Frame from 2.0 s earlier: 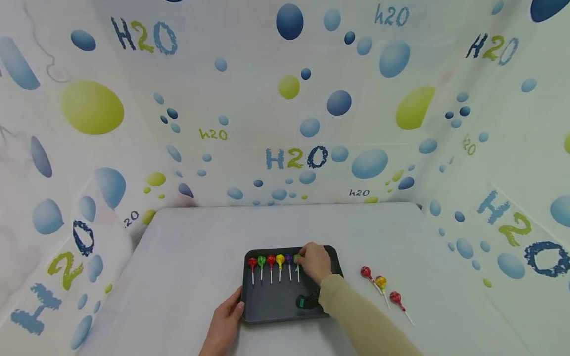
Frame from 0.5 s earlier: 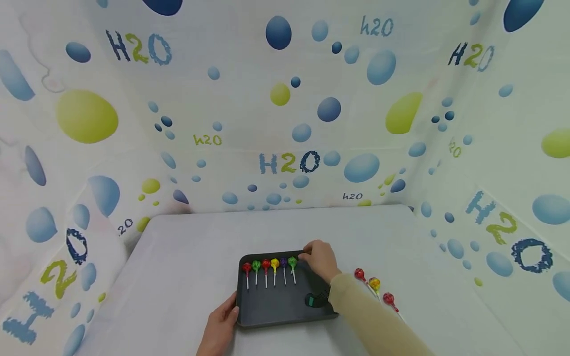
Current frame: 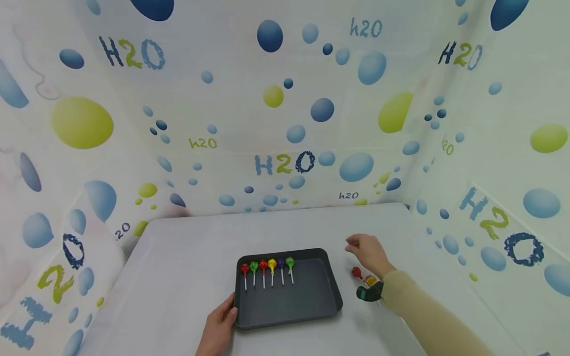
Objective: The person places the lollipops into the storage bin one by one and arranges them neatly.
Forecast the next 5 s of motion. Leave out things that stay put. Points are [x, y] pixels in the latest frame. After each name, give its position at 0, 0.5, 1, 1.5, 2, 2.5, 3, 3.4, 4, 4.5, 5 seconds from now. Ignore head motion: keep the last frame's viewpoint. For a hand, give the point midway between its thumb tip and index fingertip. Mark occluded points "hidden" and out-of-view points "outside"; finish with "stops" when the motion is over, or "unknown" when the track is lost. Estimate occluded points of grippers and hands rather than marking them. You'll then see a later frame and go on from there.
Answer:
red lollipop: [388, 298] [388, 298] [389, 298] [389, 294] [365, 263] [320, 253] [303, 263] stops
right hand: [340, 246] [379, 280] [376, 294] [375, 289] [355, 260] [311, 248] [293, 257] [291, 261] [291, 262] [291, 262] [299, 253]

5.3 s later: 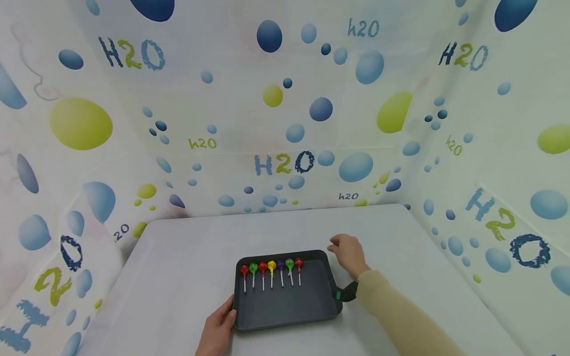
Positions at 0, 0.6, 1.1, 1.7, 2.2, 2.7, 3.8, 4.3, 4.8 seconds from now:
red lollipop: [359, 276] [359, 276] [359, 277] [354, 269] [334, 252] [311, 259] [307, 266] stops
right hand: [323, 244] [353, 263] [349, 274] [343, 265] [324, 249] [302, 254] [300, 264] [301, 262] [307, 255]

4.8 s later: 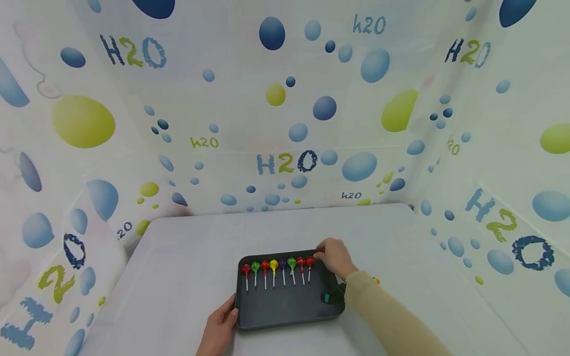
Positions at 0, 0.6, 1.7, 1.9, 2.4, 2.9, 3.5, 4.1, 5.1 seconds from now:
yellow lollipop: [377, 282] [377, 282] [375, 286] [375, 285] [376, 279] [358, 260] [321, 262] [319, 269] [315, 270]
right hand: [309, 254] [358, 254] [368, 282] [367, 283] [367, 276] [350, 256] [314, 258] stops

